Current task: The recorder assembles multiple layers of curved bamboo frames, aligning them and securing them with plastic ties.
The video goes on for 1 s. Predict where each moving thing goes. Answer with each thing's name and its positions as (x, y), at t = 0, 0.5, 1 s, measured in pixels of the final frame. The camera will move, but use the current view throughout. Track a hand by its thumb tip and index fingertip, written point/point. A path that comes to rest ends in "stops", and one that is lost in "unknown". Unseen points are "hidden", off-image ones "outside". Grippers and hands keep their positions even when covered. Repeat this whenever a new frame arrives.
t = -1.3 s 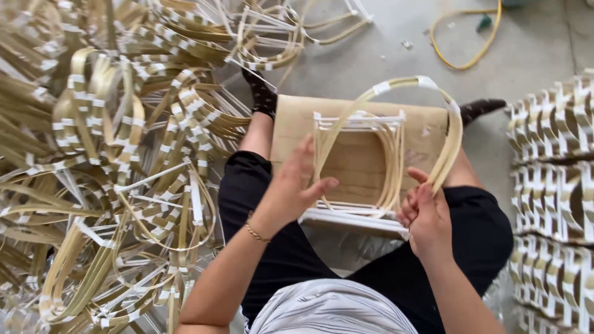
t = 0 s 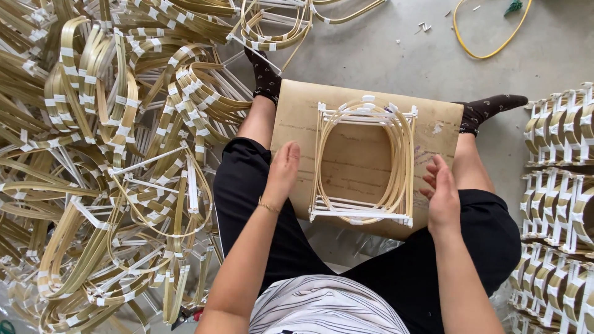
left hand: (303, 153)/(298, 149) (304, 156)/(318, 167) (254, 127)/(246, 107)
right hand: (436, 171)/(429, 159) (416, 183)/(392, 183) (413, 191)/(395, 189)

